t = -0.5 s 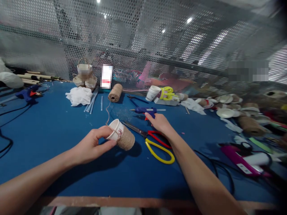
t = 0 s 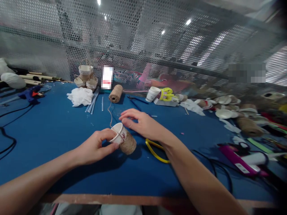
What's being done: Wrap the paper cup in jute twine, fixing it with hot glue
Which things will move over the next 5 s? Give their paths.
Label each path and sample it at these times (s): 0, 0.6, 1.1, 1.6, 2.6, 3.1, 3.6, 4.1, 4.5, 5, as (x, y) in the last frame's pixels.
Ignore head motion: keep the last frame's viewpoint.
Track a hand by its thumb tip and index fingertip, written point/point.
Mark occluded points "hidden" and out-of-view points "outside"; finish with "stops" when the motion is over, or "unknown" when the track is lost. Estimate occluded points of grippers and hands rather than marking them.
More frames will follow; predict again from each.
strand of jute twine: (111, 118) (124, 116) (125, 117) (125, 117) (125, 116) (122, 118) (117, 120) stops
left hand: (118, 145)/(120, 148) (121, 144)/(121, 146) (120, 146)/(120, 150) (120, 146)/(120, 148) (119, 146)/(120, 150) (121, 147)/(120, 146) (119, 144)/(116, 144) (120, 146)/(117, 143) (120, 147)/(119, 145) (121, 146)/(119, 142)
right hand: (122, 120)/(122, 121) (127, 124)/(128, 128) (129, 124)/(129, 128) (131, 124)/(131, 129) (130, 124)/(132, 129) (126, 126)/(127, 129) (122, 131)/(123, 132) (122, 132)/(123, 135) (125, 131)/(123, 133) (122, 133)/(125, 137)

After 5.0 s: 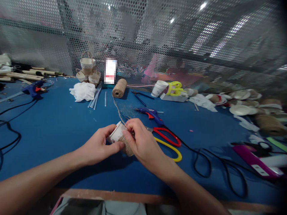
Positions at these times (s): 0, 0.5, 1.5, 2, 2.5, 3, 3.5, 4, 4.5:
paper cup partly wrapped in jute twine: (122, 138) (122, 138) (125, 132) (124, 134) (122, 132) (121, 133) (129, 141) (132, 152) (133, 156)
strand of jute twine: (120, 116) (119, 114) (124, 110) (121, 112) (119, 112) (119, 112) (121, 112) (130, 113) (123, 118)
left hand: (125, 144)/(122, 139) (127, 145)/(123, 140) (109, 115)/(106, 121) (112, 118)/(109, 123) (124, 139)/(123, 138) (123, 138)/(121, 139) (126, 144)/(126, 145) (127, 155)/(124, 156) (128, 160)/(126, 161)
right hand: (125, 130)/(128, 134) (126, 127)/(126, 129) (132, 122)/(132, 124) (129, 125)/(130, 127) (126, 128)/(127, 131) (125, 129)/(126, 132) (124, 107)/(122, 113) (124, 104)/(125, 105) (122, 115)/(118, 115)

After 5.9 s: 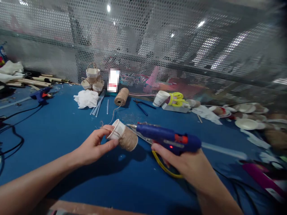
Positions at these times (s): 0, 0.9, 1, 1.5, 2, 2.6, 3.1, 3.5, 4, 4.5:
blue hot glue gun: (171, 140) (161, 155) (161, 157) (162, 158) (162, 162) (164, 160) (166, 160) (165, 160) (168, 155) (169, 157)
right hand: (153, 144)/(153, 144) (148, 155)/(148, 156) (149, 156)/(148, 157) (155, 159)/(148, 157) (155, 158)/(151, 156) (156, 158)/(152, 156) (159, 158)/(154, 157) (159, 158)/(153, 158) (159, 154)/(154, 153) (160, 153)/(157, 157)

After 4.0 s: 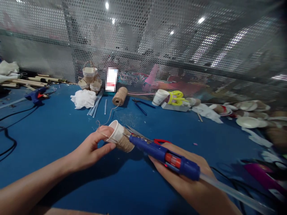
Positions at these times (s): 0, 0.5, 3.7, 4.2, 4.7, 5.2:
blue hot glue gun: (166, 158) (167, 161) hidden (167, 149) (172, 145) (172, 144)

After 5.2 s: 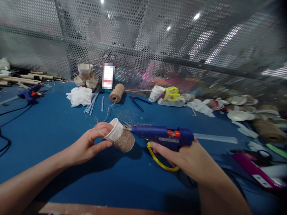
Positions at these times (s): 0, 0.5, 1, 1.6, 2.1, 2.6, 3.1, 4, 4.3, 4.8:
paper cup partly wrapped in jute twine: (121, 135) (118, 132) (117, 133) (117, 141) (123, 147) (123, 147) (125, 148) (125, 148) (125, 145) (121, 145)
blue hot glue gun: (166, 136) (164, 118) (147, 118) (147, 121) stops
strand of jute twine: (107, 115) (106, 115) (103, 116) (103, 121) (122, 126) (125, 127) (124, 127) (124, 124) (123, 122) (120, 123)
left hand: (112, 141)/(116, 142) (110, 138)/(113, 138) (111, 139)/(112, 140) (114, 144)/(115, 145) (116, 149)/(115, 150) (116, 148)/(116, 151) (117, 150)/(118, 152) (115, 151)/(117, 154) (114, 150)/(116, 154) (118, 161)/(120, 148)
right hand: (151, 143)/(153, 149) (152, 122)/(155, 128) (146, 116)/(149, 123) (111, 129)/(113, 132) (128, 125)/(130, 129) (132, 128)/(135, 133) (131, 127)/(134, 132) (128, 129)/(131, 134) (128, 126)/(129, 133) (126, 127)/(128, 135)

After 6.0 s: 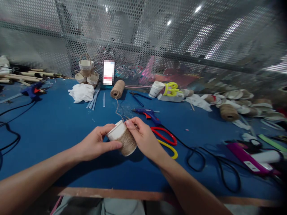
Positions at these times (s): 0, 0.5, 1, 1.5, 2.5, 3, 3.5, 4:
paper cup partly wrapped in jute twine: (122, 138) (122, 138) (121, 137) (122, 138) (129, 144) (126, 136) (119, 125) (117, 124)
blue hot glue gun: (148, 114) (148, 114) (148, 114) (148, 114) (148, 114) (153, 105) (161, 124) (152, 133)
strand of jute twine: (121, 116) (121, 116) (121, 115) (125, 118) (110, 119) (106, 118) (107, 113) (106, 112)
left hand: (122, 144)/(120, 143) (123, 144)/(122, 141) (120, 141)/(119, 141) (121, 144)/(121, 140) (124, 148)/(123, 145) (123, 142)/(123, 141) (117, 131)/(118, 131) (117, 130)/(117, 131)
right hand: (127, 121)/(128, 128) (127, 121)/(128, 128) (126, 123)/(127, 128) (129, 119)/(132, 124) (140, 105)/(143, 111) (152, 114)/(154, 110) (150, 130)/(147, 135) (148, 135)/(145, 140)

